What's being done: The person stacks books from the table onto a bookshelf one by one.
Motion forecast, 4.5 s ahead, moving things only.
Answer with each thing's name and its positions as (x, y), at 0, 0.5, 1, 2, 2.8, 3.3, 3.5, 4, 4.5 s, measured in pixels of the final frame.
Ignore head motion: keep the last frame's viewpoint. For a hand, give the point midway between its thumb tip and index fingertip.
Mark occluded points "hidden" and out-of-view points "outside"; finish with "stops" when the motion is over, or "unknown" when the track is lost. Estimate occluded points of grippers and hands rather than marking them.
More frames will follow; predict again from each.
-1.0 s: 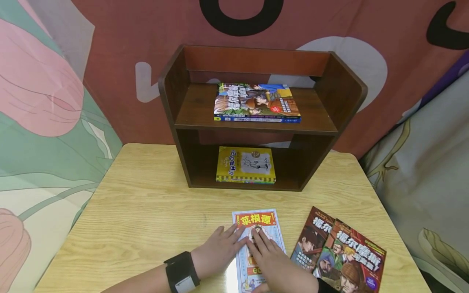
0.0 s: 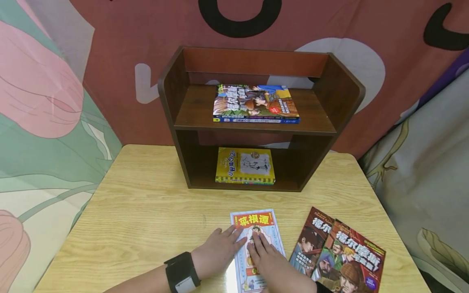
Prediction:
light blue illustrated book: (259, 250) (253, 247) (248, 244) (243, 237) (247, 236) (246, 236) (246, 235) (245, 233) (245, 231)
left hand: (243, 248) (238, 243) (237, 243) (237, 257) (231, 243) (233, 244) (232, 245) (231, 242) (231, 238)
right hand: (252, 271) (247, 274) (250, 271) (257, 254) (264, 246) (265, 243) (265, 243) (269, 241) (271, 237)

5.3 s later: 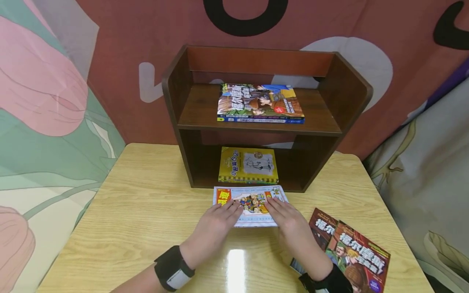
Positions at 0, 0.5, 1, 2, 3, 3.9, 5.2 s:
light blue illustrated book: (251, 206) (253, 185) (252, 170) (248, 172) (248, 166) (247, 164) (247, 163)
left hand: (238, 215) (240, 194) (242, 177) (239, 181) unknown
right hand: (275, 210) (277, 191) (273, 175) (264, 181) (257, 177) unknown

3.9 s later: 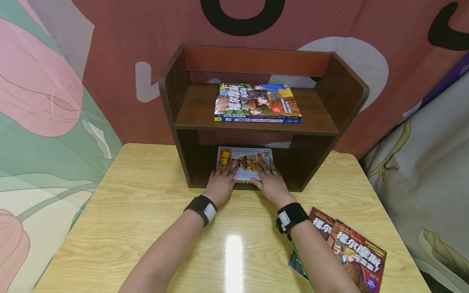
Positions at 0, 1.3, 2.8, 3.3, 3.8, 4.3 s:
left hand: (240, 174) (240, 173) (250, 205) (264, 244) unknown

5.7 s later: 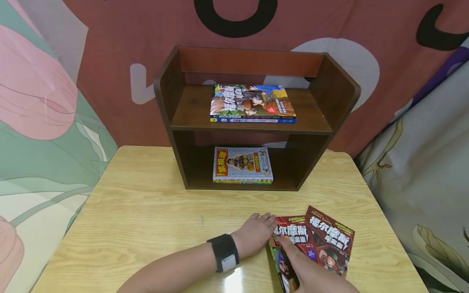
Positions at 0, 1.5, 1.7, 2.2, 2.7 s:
red comic book with green spine: (297, 256) (273, 231) (269, 230) (263, 203) (268, 166)
left hand: (274, 229) (260, 231) (257, 229) (254, 204) (255, 172)
right hand: (281, 262) (293, 238) (293, 236) (293, 205) (297, 168)

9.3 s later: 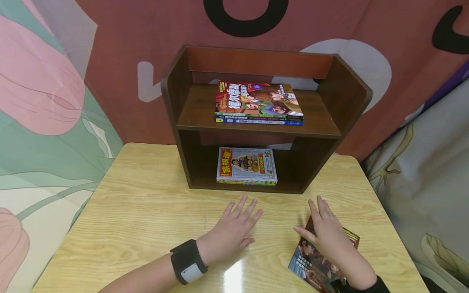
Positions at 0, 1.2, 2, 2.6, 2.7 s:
dark maroon comic book: (325, 251) (321, 246) (304, 246) (286, 257) (285, 257)
right hand: (304, 214) (299, 255) (287, 257) (277, 272) (277, 272)

